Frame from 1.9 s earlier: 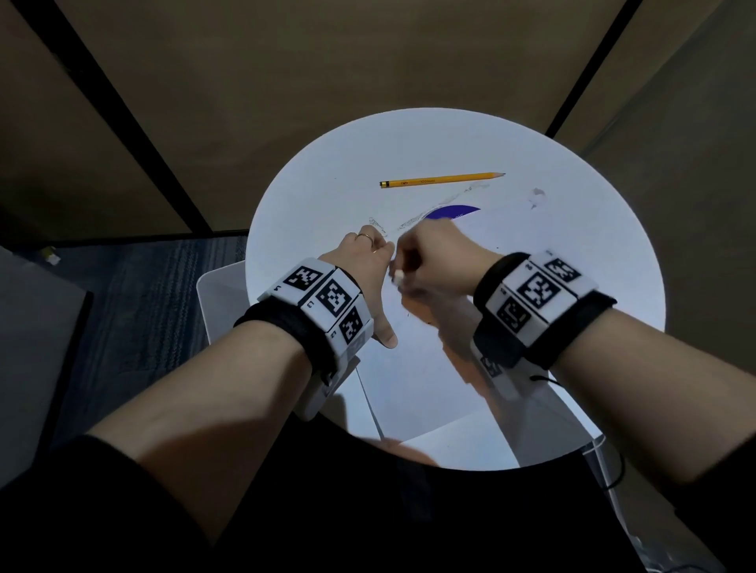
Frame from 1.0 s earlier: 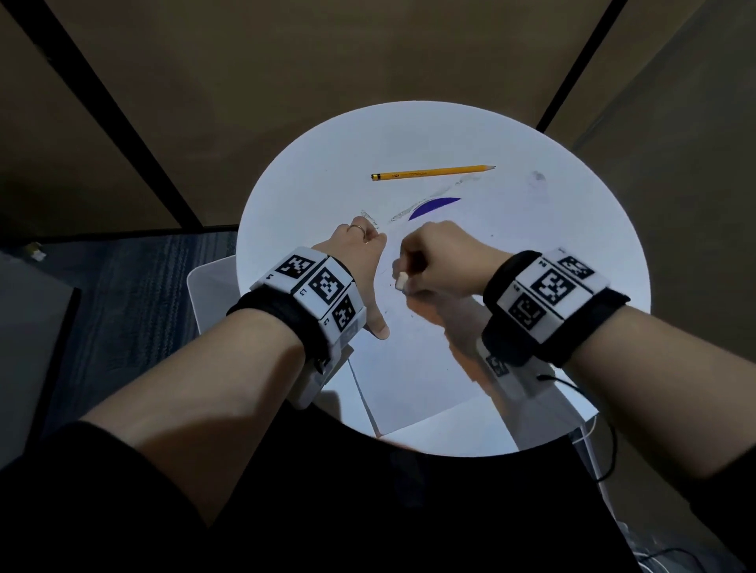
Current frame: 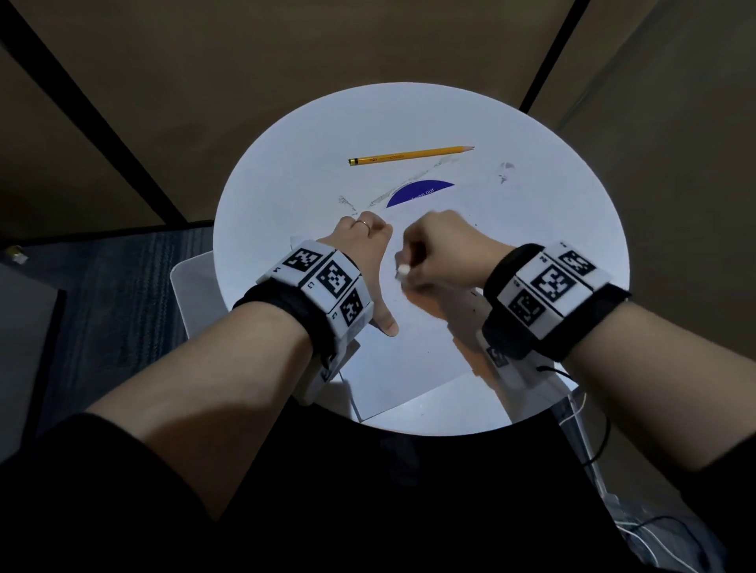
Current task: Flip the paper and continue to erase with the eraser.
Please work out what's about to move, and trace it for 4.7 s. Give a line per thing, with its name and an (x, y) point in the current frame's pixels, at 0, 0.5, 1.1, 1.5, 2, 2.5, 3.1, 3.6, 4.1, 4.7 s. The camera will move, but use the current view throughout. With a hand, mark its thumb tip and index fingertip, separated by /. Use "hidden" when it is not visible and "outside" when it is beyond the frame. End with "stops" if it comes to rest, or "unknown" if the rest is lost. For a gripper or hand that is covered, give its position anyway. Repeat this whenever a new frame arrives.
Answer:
small white eraser: (403, 273) (403, 272) (395, 298) (399, 298) (424, 266) (417, 294) (428, 266) (410, 284) (410, 228) (402, 239)
right hand: (402, 269)/(414, 266) (403, 279)/(411, 270) (396, 301)/(406, 289) (399, 304)/(409, 293) (419, 276)/(427, 268) (420, 300)/(425, 291) (427, 275)/(432, 269) (412, 290)/(415, 283) (412, 236)/(415, 228) (403, 245)/(408, 239)

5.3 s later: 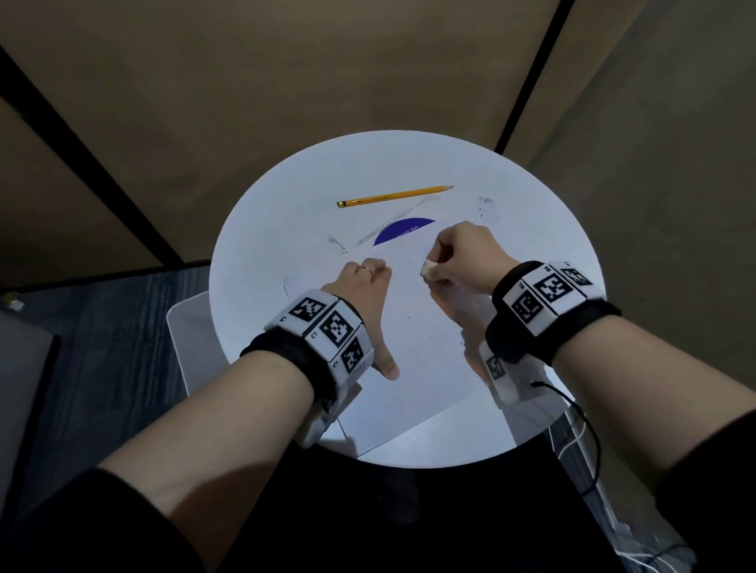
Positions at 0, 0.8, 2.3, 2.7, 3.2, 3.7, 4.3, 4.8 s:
small white eraser: (426, 269) (423, 325) (439, 320) (449, 304) (433, 346) (449, 329) (438, 352) (476, 313)
left hand: (392, 372)/(383, 265) (418, 382)/(416, 268) (431, 394)/(440, 293) (432, 392)/(438, 285) (433, 394)/(440, 287) (431, 392)/(437, 284) stops
right hand: (429, 272)/(439, 270) (422, 323)/(429, 319) (434, 324)/(445, 314) (444, 310)/(455, 302) (433, 345)/(434, 336) (444, 336)/(454, 327) (438, 354)/(449, 348) (471, 320)/(481, 313)

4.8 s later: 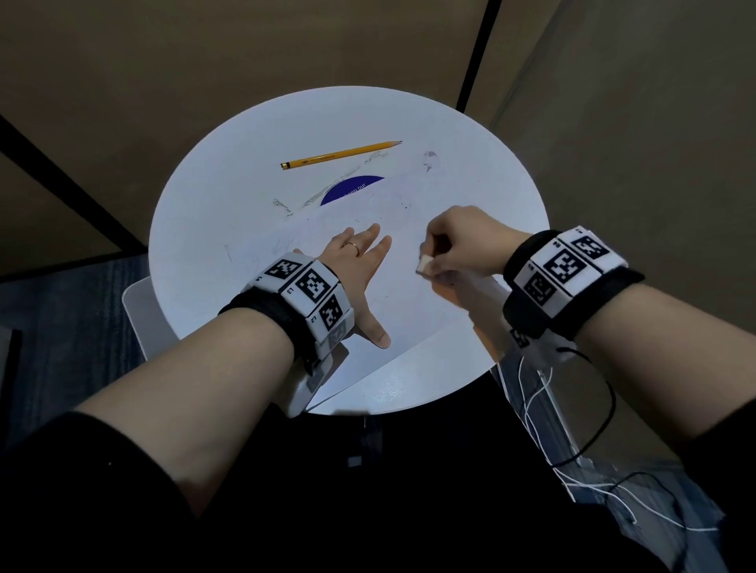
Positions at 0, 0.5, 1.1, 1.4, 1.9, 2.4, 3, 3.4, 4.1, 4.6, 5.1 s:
small white eraser: (423, 265) (415, 298) (463, 252) (444, 270) (424, 285) (431, 260) (439, 308) (460, 285) (446, 254) (405, 184) (397, 189)
left hand: (384, 344)/(386, 236) (383, 343)/(388, 235) (409, 338)/(396, 234) (434, 332)/(426, 240) (422, 334)/(426, 250) (422, 328)/(421, 239) (423, 329)/(419, 239) (422, 329)/(419, 238) (412, 307)/(414, 237) (392, 282)/(371, 202) (392, 282)/(368, 200)
right hand: (420, 272)/(428, 264) (415, 301)/(425, 292) (459, 259)/(469, 253) (441, 272)/(450, 264) (419, 290)/(430, 281) (426, 263)/(434, 256) (440, 314)/(446, 302) (460, 294)/(465, 284) (453, 262)/(456, 254) (402, 185)/(408, 182) (395, 190)/(399, 190)

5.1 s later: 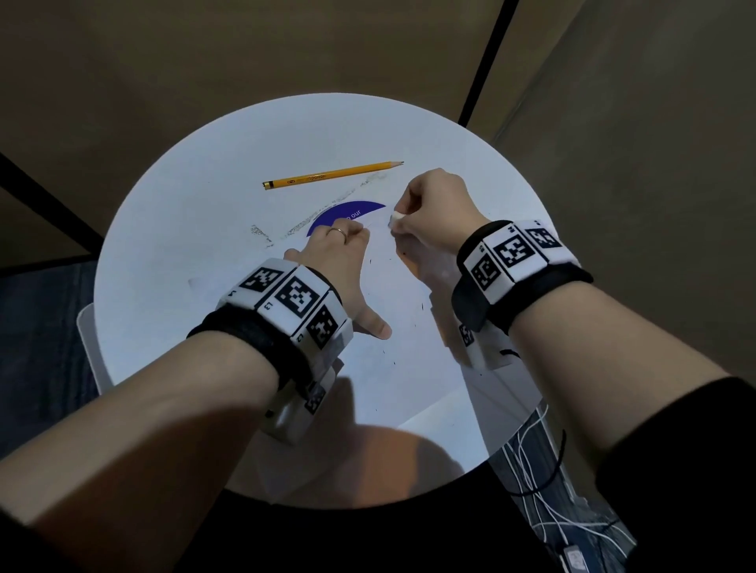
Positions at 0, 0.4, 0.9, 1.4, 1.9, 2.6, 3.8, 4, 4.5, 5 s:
white sheet of paper: (352, 331) (352, 331) (352, 331) (352, 331) (352, 331) (347, 335) (390, 336) (380, 334) (374, 331) (374, 331)
small white eraser: (396, 221) (389, 234) (394, 235) (369, 231) (370, 213) hidden (328, 279) (302, 302) (309, 287) (266, 363)
left hand: (386, 331)/(362, 231) (387, 331)/(354, 230) (387, 330)/(362, 226) (369, 343)/(350, 229) (359, 348)/(345, 232) (311, 330)/(289, 264) (264, 390)/(295, 272) (261, 396)/(303, 283) (246, 414)/(297, 275) (241, 422)/(294, 302)
right hand: (394, 221)/(398, 223) (397, 232)/(398, 230) (392, 236)/(397, 230) (369, 230)/(374, 219) (365, 209)/(373, 199) (477, 275)/(485, 278) (322, 279)/(330, 271) (297, 299)/(309, 293) (302, 283)/(314, 278) (266, 359)/(274, 352)

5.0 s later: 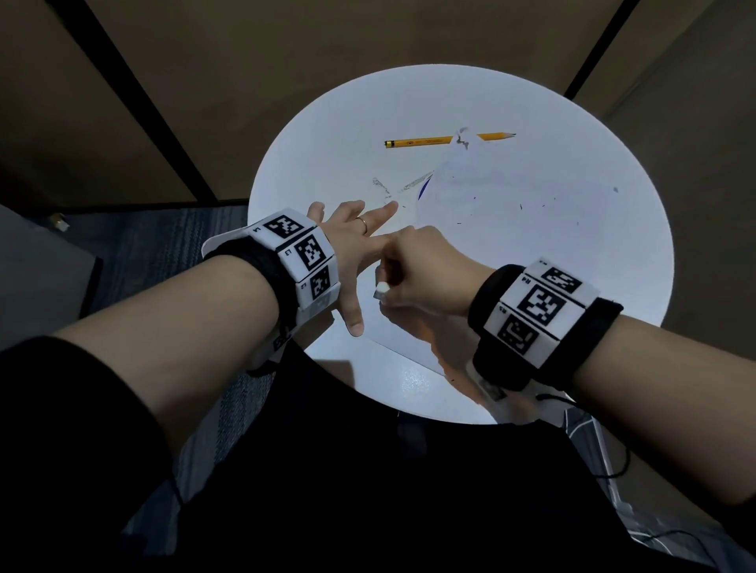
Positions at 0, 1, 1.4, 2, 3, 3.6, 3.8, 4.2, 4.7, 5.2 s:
small white eraser: (382, 292) (375, 327) (387, 303) (386, 318) (421, 257) (422, 252) (407, 285) (404, 288) (429, 261) (423, 293)
left hand: (354, 338)/(401, 249) (352, 337)/(406, 227) (349, 337)/(406, 228) (350, 334)/(405, 224) (372, 332)/(409, 223) stops
right hand: (382, 288)/(389, 284) (377, 334)/(379, 321) (388, 308)/(391, 302) (387, 323)/(393, 312) (422, 258)/(428, 255) (420, 256)/(426, 257) (408, 288)/(416, 282) (402, 292)/(410, 289) (427, 259)/(432, 261) (425, 293)/(434, 289)

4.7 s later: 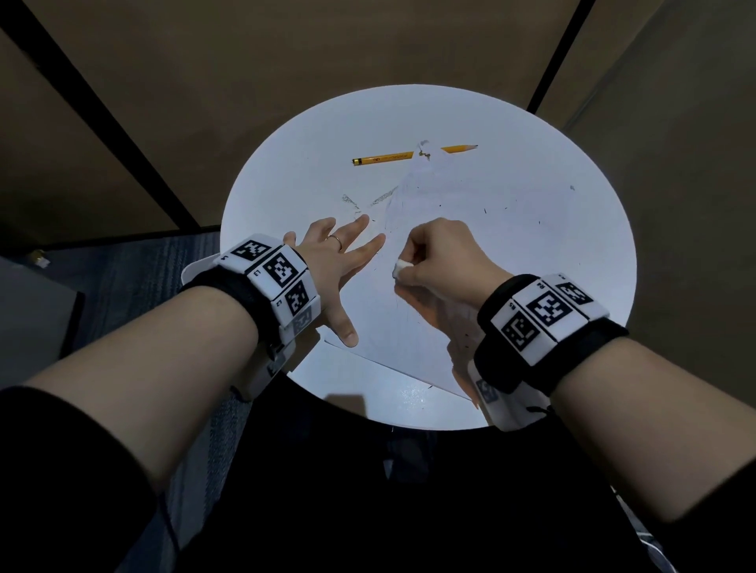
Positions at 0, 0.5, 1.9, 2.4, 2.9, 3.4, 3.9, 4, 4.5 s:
small white eraser: (400, 271) (396, 303) (387, 223) (382, 226) (381, 230) (381, 227) (413, 184) (411, 186) (398, 209)
left hand: (349, 344)/(380, 234) (348, 346)/(379, 234) (371, 283)/(390, 204) (370, 282)/(386, 208) (370, 283)/(387, 208) (369, 284)/(387, 207) (384, 253)/(392, 191) stops
right hand: (398, 269)/(403, 271) (398, 302)/(406, 298) (382, 221)/(394, 217) (377, 222)/(385, 218) (376, 231)/(388, 225) (377, 230)/(384, 224) (415, 184)/(417, 179) (409, 183)/(416, 178) (399, 197)/(404, 197)

